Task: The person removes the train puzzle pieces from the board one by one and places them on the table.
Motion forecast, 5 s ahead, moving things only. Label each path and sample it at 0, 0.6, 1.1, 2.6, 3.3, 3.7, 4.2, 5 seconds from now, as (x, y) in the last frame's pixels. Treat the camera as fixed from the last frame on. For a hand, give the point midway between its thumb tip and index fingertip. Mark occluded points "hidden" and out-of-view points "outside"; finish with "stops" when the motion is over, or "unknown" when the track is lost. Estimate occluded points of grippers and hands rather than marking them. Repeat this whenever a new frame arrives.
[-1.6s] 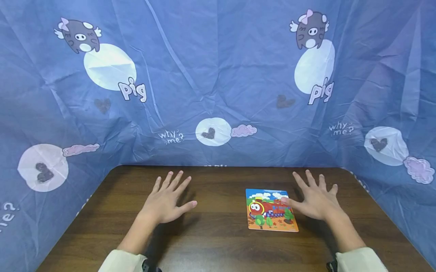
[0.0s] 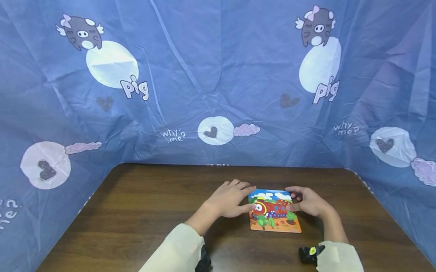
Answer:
corner puzzle piece with sky and green hill: (256, 194) (256, 194) (256, 194) (256, 194) (257, 194) (259, 193) (259, 192) (238, 186)
left hand: (251, 193) (251, 195) (252, 194) (251, 195) (253, 193) (252, 191) (251, 188) (230, 182)
right hand: (280, 196) (280, 196) (281, 196) (265, 196) stops

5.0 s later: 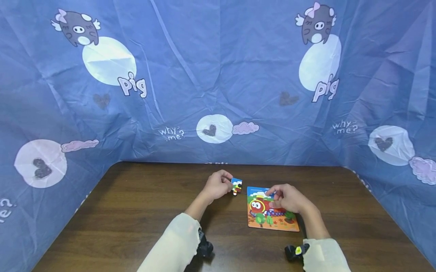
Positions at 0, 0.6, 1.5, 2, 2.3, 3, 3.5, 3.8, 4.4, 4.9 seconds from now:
corner puzzle piece with sky and green hill: (236, 185) (212, 182) (191, 185) stops
left hand: (229, 181) (205, 178) (185, 180) (185, 181) (192, 177) (231, 182) (252, 188) (258, 193) stops
right hand: (263, 197) (264, 197) (264, 197) (264, 197) (265, 197) (265, 198) (265, 198) (265, 198) (269, 197) (276, 197)

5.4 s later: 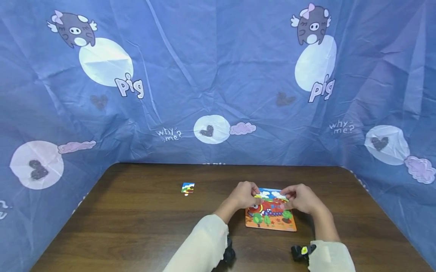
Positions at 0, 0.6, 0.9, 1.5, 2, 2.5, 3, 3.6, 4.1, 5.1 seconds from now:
left hand: (257, 195) (257, 195) (257, 194) (255, 192) (255, 191) (254, 191) (254, 191) (254, 191) (254, 190) (250, 188)

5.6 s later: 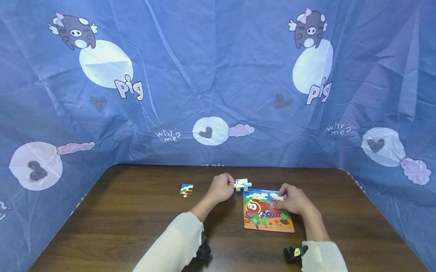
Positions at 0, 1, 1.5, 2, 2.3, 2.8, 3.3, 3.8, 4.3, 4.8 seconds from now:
puzzle piece with cloud and blue tab: (241, 184) (208, 185) (206, 187) stops
left hand: (229, 183) (199, 182) (197, 184) (197, 183) (207, 182) (234, 185) (251, 192) (263, 195) (267, 199) (268, 200)

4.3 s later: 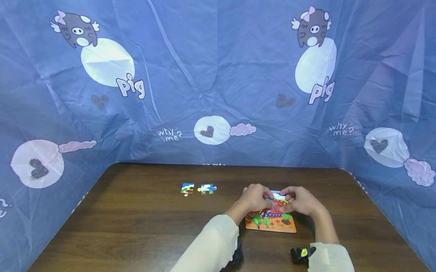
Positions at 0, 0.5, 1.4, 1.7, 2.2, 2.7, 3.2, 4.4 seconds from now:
puzzle piece with cloud and red train roof: (277, 196) (277, 196) (277, 195) (278, 196) (278, 195) (274, 192) (255, 188) (228, 189)
left hand: (269, 199) (269, 200) (268, 199) (269, 198) (269, 198) (266, 195) (248, 191) (221, 189)

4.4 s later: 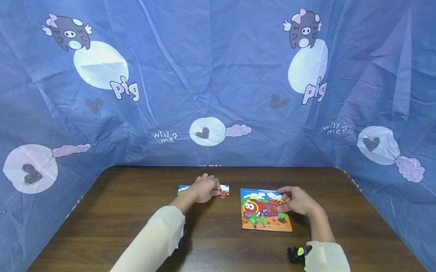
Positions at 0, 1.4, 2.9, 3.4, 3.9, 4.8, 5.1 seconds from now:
left hand: (217, 190) (245, 203) (244, 204) (245, 204) (245, 204) (244, 198) (241, 197)
right hand: (273, 197) (272, 197) (259, 202) stops

